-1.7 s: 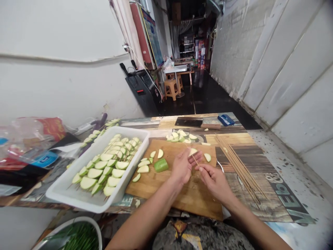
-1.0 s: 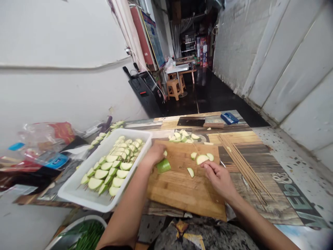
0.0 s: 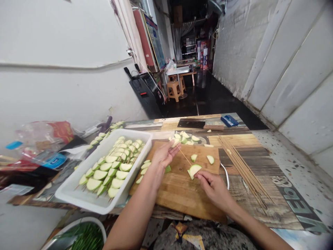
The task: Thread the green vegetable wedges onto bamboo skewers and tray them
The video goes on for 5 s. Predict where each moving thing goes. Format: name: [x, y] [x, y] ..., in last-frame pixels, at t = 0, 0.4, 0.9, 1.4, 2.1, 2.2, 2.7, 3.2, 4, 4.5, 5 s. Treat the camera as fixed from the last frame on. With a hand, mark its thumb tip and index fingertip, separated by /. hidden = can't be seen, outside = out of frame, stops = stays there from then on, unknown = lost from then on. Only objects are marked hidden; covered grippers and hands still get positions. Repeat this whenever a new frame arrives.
bamboo skewer: [187, 160] [187, 160] [188, 161] [189, 161] [190, 160] [191, 159] [191, 160] [191, 160] [199, 158] [220, 157] [219, 157]
green vegetable wedge: [195, 170] [195, 170] [196, 170] [196, 170] [196, 167] [196, 167] [197, 170] [197, 168] [200, 162] [222, 161] [220, 161]
green vegetable wedge: [175, 142] [175, 143] [176, 142] [178, 144] [180, 141] [180, 140] [179, 141] [182, 143] [197, 154] [221, 153] [220, 153]
left hand: [174, 141]/[175, 140] [174, 141]/[175, 140] [174, 141]/[175, 140] [176, 143]/[177, 142] [178, 143]/[178, 138] [178, 142]/[178, 140] [178, 142]/[177, 140] [180, 144]/[179, 143] [199, 156]/[198, 154] [181, 140]/[179, 138] [187, 141]/[186, 137]
right hand: [199, 176]/[194, 180] [199, 176]/[195, 181] [200, 177]/[197, 183] [200, 176]/[197, 183] [200, 175]/[196, 180] [200, 175]/[196, 180] [202, 177]/[198, 183] [201, 175]/[198, 182] [204, 169]/[199, 170] [224, 168]/[219, 167] [223, 169]/[217, 168]

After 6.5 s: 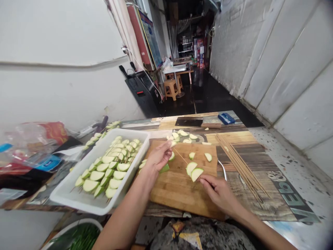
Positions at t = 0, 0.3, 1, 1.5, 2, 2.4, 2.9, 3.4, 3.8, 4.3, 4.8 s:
bamboo skewer: [186, 162] [187, 162] [188, 161] [188, 161] [188, 160] [191, 160] [201, 151] [198, 155] [193, 158] [190, 162] [190, 162]
green vegetable wedge: [197, 174] [197, 173] [198, 172] [197, 171] [196, 170] [195, 166] [205, 158] [202, 163] [200, 166] [198, 172] [198, 172]
green vegetable wedge: [191, 167] [191, 168] [192, 167] [192, 165] [192, 164] [191, 161] [202, 152] [199, 157] [195, 160] [193, 166] [193, 166]
green vegetable wedge: [172, 144] [174, 143] [177, 144] [179, 145] [180, 146] [186, 152] [197, 144] [194, 148] [190, 152] [187, 158] [186, 158]
green vegetable wedge: [172, 156] [172, 156] [172, 156] [172, 156] [172, 156] [172, 156] [172, 156] [177, 152] [177, 149] [175, 144] [175, 145]
left hand: [171, 144]/[172, 142] [173, 144]/[173, 142] [175, 145]/[175, 144] [177, 146]/[177, 144] [178, 147]/[180, 146] [186, 153]/[187, 152] [172, 150]/[169, 148] [178, 156]/[179, 151] [181, 152]/[181, 144] [178, 148]/[174, 141] [175, 143]/[175, 142]
right hand: [202, 180]/[197, 184] [202, 180]/[196, 181] [203, 179]/[197, 180] [201, 177]/[196, 182] [201, 177]/[196, 183] [199, 172]/[195, 176] [207, 167]/[203, 168] [206, 169]/[201, 171] [204, 173]/[199, 175] [203, 178]/[198, 180] [204, 180]/[199, 182]

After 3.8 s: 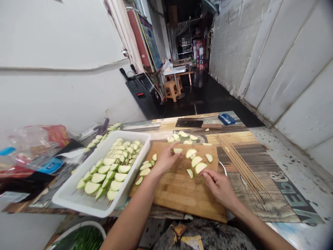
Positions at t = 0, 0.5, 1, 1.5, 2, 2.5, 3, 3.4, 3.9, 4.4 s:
bamboo skewer: [194, 159] [191, 163] [191, 164] [190, 164] [190, 164] [190, 163] [189, 164] [189, 164] [189, 162] [187, 161]
green vegetable wedge: [200, 167] [199, 173] [199, 174] [198, 174] [198, 174] [198, 173] [197, 174] [197, 173] [196, 172] [194, 171]
green vegetable wedge: [196, 161] [194, 167] [194, 167] [193, 167] [193, 167] [193, 166] [192, 167] [192, 167] [191, 166] [189, 164]
green vegetable wedge: [190, 153] [188, 159] [186, 160] [186, 160] [186, 160] [186, 158] [185, 159] [185, 159] [185, 158] [184, 156]
left hand: [182, 154]/[181, 145] [179, 149]/[175, 143] [175, 145]/[175, 144] [174, 144]/[175, 143] [175, 144]/[175, 144] [174, 143]/[175, 143] [173, 144]/[174, 143] [175, 144]/[175, 144] [176, 145]/[176, 146] [175, 143]/[177, 144]
right hand: [205, 174]/[200, 177] [204, 180]/[199, 182] [205, 181]/[200, 184] [204, 181]/[198, 182] [204, 180]/[198, 182] [204, 180]/[198, 183] [203, 181]/[197, 184] [203, 181]/[197, 184] [201, 178]/[197, 184] [199, 177]/[194, 182]

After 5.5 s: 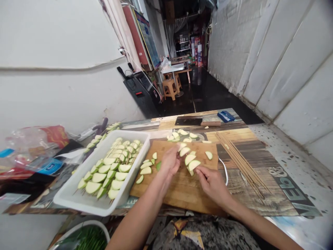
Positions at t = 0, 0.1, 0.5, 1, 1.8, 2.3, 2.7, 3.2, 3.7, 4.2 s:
bamboo skewer: [188, 156] [188, 154] [184, 154] [181, 156] [180, 158] [179, 158] [180, 157] [179, 157] [180, 155] [179, 153]
green vegetable wedge: [194, 165] [194, 163] [189, 162] [184, 160] [183, 163] [183, 163] [183, 160] [181, 159] [183, 159] [180, 154]
green vegetable wedge: [189, 159] [190, 156] [184, 156] [179, 154] [179, 155] [177, 154] [177, 153] [177, 154] [179, 154] [175, 150]
green vegetable wedge: [184, 151] [185, 149] [180, 148] [173, 146] [174, 148] [173, 150] [174, 148] [172, 148] [174, 149] [170, 147]
green vegetable wedge: [182, 146] [182, 145] [176, 144] [169, 142] [171, 143] [170, 146] [170, 144] [168, 144] [171, 145] [165, 143]
left hand: [180, 143]/[182, 145] [180, 143]/[183, 144] [180, 148]/[185, 148] [181, 155]/[184, 155] [180, 157]/[185, 157] [180, 155]/[182, 155] [186, 160]/[190, 162] [184, 158]/[186, 159] [181, 156]/[184, 159] [172, 161]/[177, 157]
right hand: [198, 171]/[194, 176] [198, 169]/[194, 172] [195, 172]/[191, 171] [193, 176]/[188, 172] [190, 180]/[186, 180] [193, 178]/[188, 176] [192, 176]/[187, 175] [192, 175]/[186, 178] [194, 177]/[190, 174] [194, 172]/[191, 167]

